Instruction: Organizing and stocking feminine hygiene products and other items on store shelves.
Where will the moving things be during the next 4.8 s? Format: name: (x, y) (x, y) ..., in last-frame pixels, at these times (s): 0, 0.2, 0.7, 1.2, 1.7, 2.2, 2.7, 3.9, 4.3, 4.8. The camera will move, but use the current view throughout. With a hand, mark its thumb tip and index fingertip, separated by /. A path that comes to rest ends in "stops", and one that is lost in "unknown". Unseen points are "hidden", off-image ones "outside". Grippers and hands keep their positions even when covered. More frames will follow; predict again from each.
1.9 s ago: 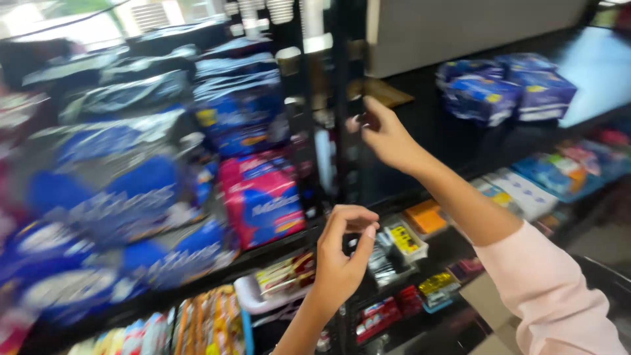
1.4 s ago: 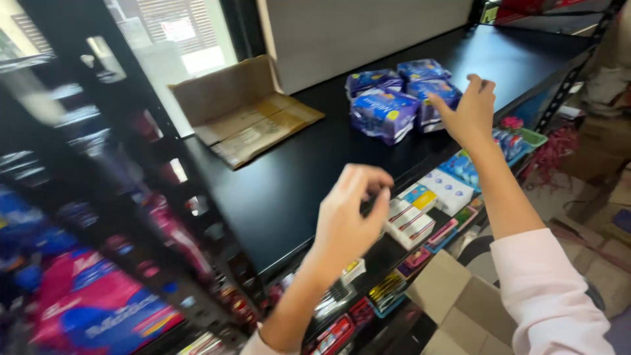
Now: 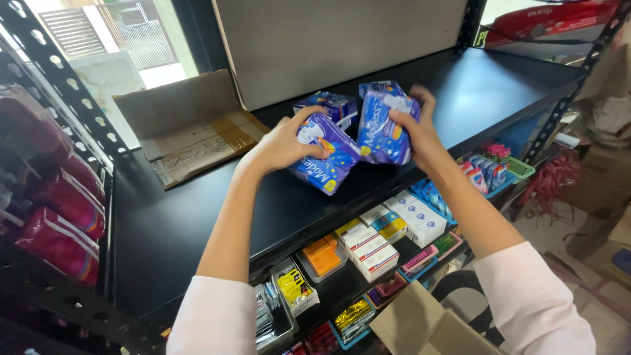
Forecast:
blue-purple Modess pad pack: (325, 154) (310, 161) (262, 212) outside outside outside outside outside (166, 330) (190, 321)
blue-purple Modess pad pack: (387, 128) (375, 147) (333, 160) (230, 127) (11, 120) (29, 87) outside outside stops
left hand: (328, 157)/(319, 104) (313, 167)/(300, 123) (258, 240)/(217, 222) outside outside outside outside outside outside/(43, 330) outside/(156, 340)
right hand: (391, 115)/(400, 96) (380, 136)/(387, 112) (350, 157)/(360, 131) (265, 123)/(249, 112) (90, 117)/(54, 146) (110, 117)/(78, 136) (69, 176)/(61, 153) (119, 290)/(121, 252) outside/(201, 278) outside/(227, 282)

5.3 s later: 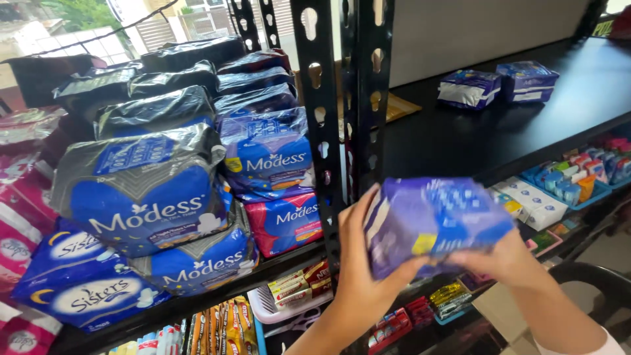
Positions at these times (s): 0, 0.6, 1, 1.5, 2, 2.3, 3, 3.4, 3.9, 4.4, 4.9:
blue-purple Modess pad pack: (434, 225) (313, 46) (239, 39) (239, 34) hidden hidden hidden hidden hidden hidden hidden
blue-purple Modess pad pack: (469, 89) (469, 89) (469, 89) (469, 89) (469, 89) (469, 89) (519, 85) (495, 96) (513, 101) (513, 105) (518, 105)
blue-purple Modess pad pack: (527, 82) (527, 82) (527, 82) (527, 82) (527, 82) (527, 82) (582, 71) (578, 71) (581, 76) (575, 92) (597, 75)
left hand: (422, 263)/(370, 196) (331, 222)/(312, 195) (333, 223)/(319, 197) (334, 220)/(326, 195) (468, 250)/(483, 231) (538, 205)/(552, 189) (509, 87)/(493, 71) (504, 92)/(456, 76) (507, 103)/(487, 70) (519, 105)/(492, 80) (520, 110)/(493, 77)
right hand: (459, 259)/(458, 195) (366, 49)/(359, 48) (257, 44)/(263, 21) (270, 50)/(267, 39) (423, 179)/(417, 178) (508, 139)/(515, 127) (550, 89)/(570, 81) (547, 98)/(577, 72) (560, 109)/(563, 68) (555, 103)/(553, 84) (583, 88)/(598, 53)

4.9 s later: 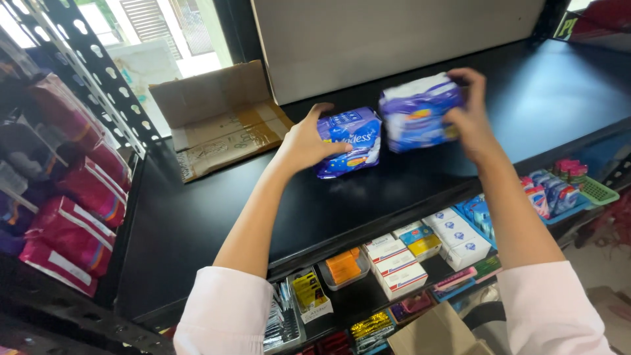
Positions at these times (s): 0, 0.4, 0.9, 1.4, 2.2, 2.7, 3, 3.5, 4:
blue-purple Modess pad pack: (349, 143) (364, 144) (349, 145) (347, 118) outside outside outside outside outside
blue-purple Modess pad pack: (422, 113) (419, 130) (415, 121) (398, 113) (87, 91) outside outside outside hidden
left hand: (350, 149)/(333, 105) (367, 144)/(335, 103) (351, 142)/(321, 110) (339, 127)/(319, 102) outside unknown
right hand: (441, 118)/(455, 77) (418, 132)/(435, 93) (417, 143)/(442, 99) (409, 129)/(413, 99) (140, 111)/(149, 47) outside outside outside outside

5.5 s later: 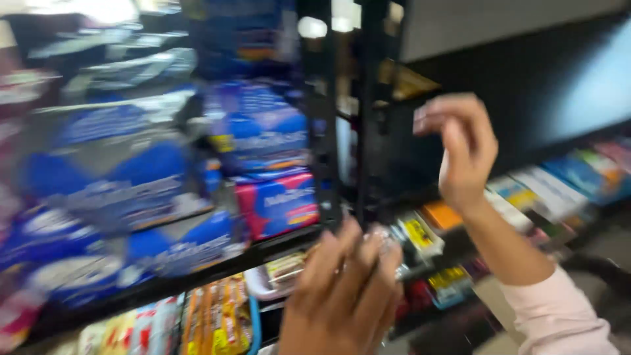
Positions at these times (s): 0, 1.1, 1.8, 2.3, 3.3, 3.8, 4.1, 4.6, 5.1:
open brown cardboard box: (498, 311) outside (498, 351) outside outside outside outside outside outside
red plastic twine: hidden hidden hidden (542, 347) (542, 347) (542, 347) outside outside outside
left hand: (394, 285)/(392, 247) outside (433, 352)/(447, 327) outside/(435, 338) outside unknown
right hand: (448, 124)/(433, 116) outside outside outside outside outside outside outside outside

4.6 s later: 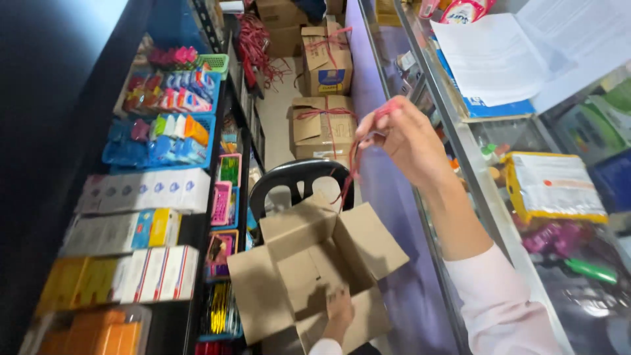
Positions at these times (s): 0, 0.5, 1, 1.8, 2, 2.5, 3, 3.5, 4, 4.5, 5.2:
open brown cardboard box: (317, 271) (320, 328) stops
red plastic twine: (361, 148) (334, 170) (225, 172) (224, 204) (191, 222) (295, 208) (160, 239) (294, 215) (188, 230) (309, 228) (162, 254)
left hand: (353, 303)/(345, 281) (325, 180)/(341, 196) (188, 199)/(225, 208) (186, 196)/(214, 223) (134, 218)/(165, 256) (296, 195)/(312, 205) (96, 254)/(131, 262) (318, 217)/(326, 221) (133, 237)/(166, 248) (333, 236)/(335, 248) (130, 252)/(163, 257)
right hand: (395, 110)/(386, 124) (364, 203)/(366, 178) (339, 186)/(343, 196) (326, 215)/(321, 209) (341, 164)/(341, 170) (295, 185)/(289, 162) (340, 192)/(345, 211) (299, 169)/(290, 179) (342, 213)/(344, 221) (305, 194)/(303, 206) (336, 198)/(339, 213)

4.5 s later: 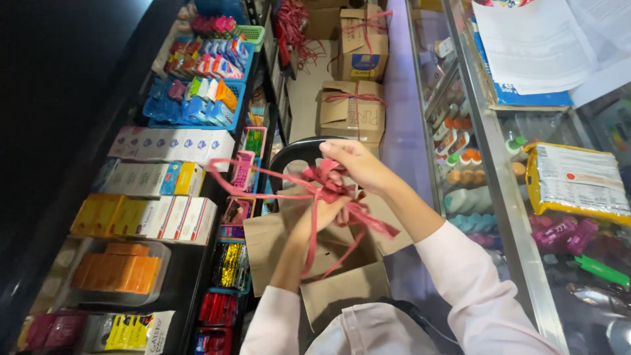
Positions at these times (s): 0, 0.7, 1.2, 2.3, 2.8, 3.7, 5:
red plastic twine: (325, 187) (193, 194) (319, 195) (148, 242) (290, 188) (319, 247) (319, 247)
left hand: (348, 198)/(348, 210) (172, 175)/(197, 186) (330, 191)/(332, 194) (73, 229)/(112, 257) (314, 200)/(321, 207) (289, 271)/(282, 266) (268, 289)/(247, 279)
right hand: (324, 148)/(322, 160) (354, 167)/(356, 183) (322, 149)/(321, 162) (342, 216)/(347, 218) (338, 168)/(328, 165) (371, 230)/(379, 222) (372, 250)/(380, 232)

